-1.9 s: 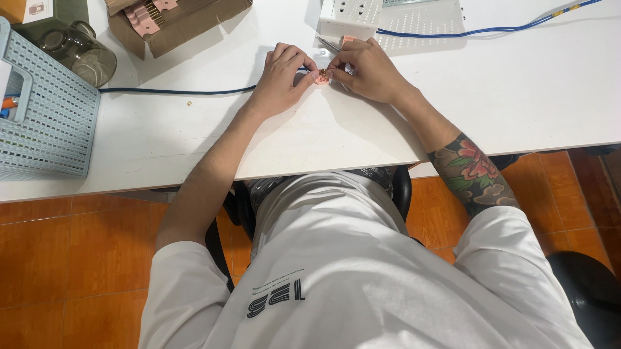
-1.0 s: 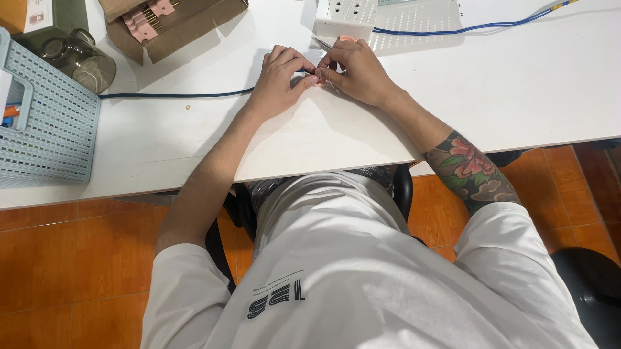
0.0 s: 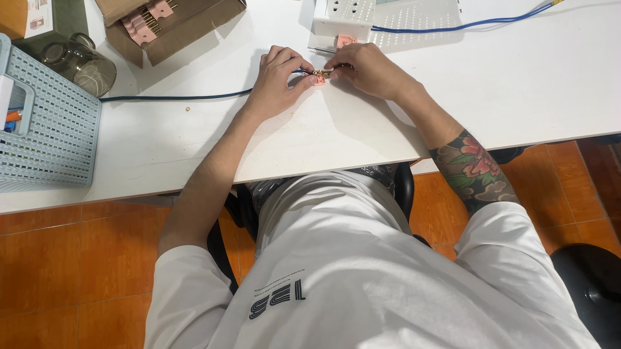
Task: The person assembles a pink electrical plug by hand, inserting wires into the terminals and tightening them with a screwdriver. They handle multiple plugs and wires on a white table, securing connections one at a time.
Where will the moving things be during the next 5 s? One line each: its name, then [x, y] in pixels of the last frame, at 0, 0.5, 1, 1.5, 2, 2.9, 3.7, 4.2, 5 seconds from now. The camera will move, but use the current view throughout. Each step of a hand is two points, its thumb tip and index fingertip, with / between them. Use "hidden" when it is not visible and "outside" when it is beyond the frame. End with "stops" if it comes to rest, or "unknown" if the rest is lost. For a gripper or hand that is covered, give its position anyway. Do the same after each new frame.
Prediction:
right hand: [334, 73]/[327, 69] [324, 77]/[321, 79] [324, 79]/[321, 80] [324, 76]/[320, 79] [324, 74]/[322, 70] [315, 82]/[317, 78] [325, 74]/[320, 76] [330, 77]/[324, 75] [331, 75]/[324, 76]

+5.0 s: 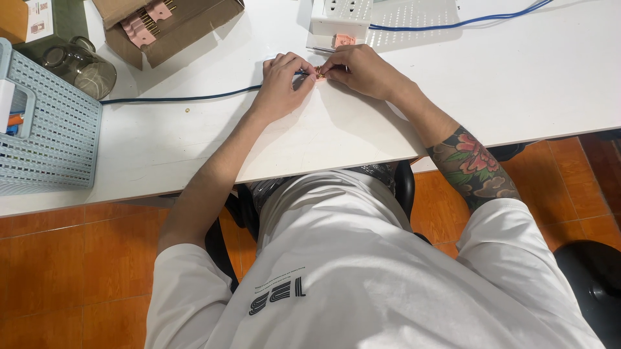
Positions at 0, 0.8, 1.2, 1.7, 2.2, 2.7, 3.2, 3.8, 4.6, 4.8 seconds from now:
clear-handled screwdriver: [331, 50] [331, 50] [331, 50] [331, 50] [341, 37] [335, 37] [329, 43] [323, 45] [320, 47] [318, 47]
left hand: [312, 76]/[313, 77] [308, 80]/[314, 65] [306, 79]/[315, 63] [306, 74]/[314, 73] [306, 77]/[312, 66] [306, 78]/[305, 71] stops
right hand: [329, 74]/[322, 75] [327, 76]/[324, 76] [327, 77]/[323, 75] [333, 71]/[327, 74] [345, 46]/[352, 36] [338, 34]/[329, 16] [333, 39]/[324, 26] [318, 44]/[315, 18] [311, 42]/[311, 30] [317, 38]/[314, 26]

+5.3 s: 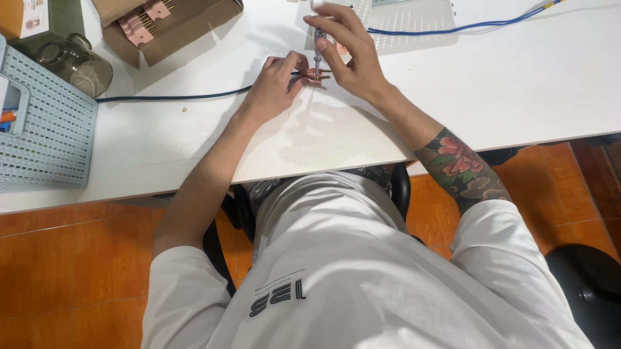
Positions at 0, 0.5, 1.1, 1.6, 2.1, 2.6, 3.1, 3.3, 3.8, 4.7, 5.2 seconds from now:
clear-handled screwdriver: [318, 45] [323, 48] [320, 48] [355, 17] [357, 19] [352, 26] [346, 32] [340, 41] [334, 44] [325, 47] [321, 47]
left hand: [303, 80]/[303, 70] [304, 81]/[304, 63] [306, 79]/[304, 62] [281, 53]/[288, 41] [247, 72]/[283, 59] [313, 75]/[312, 65] [318, 77]/[319, 70] [320, 80]/[319, 72] stops
right hand: [321, 38]/[308, 21] [311, 42]/[314, 28] [309, 43]/[310, 26] [354, 12]/[358, 16] outside/[378, 12] unknown

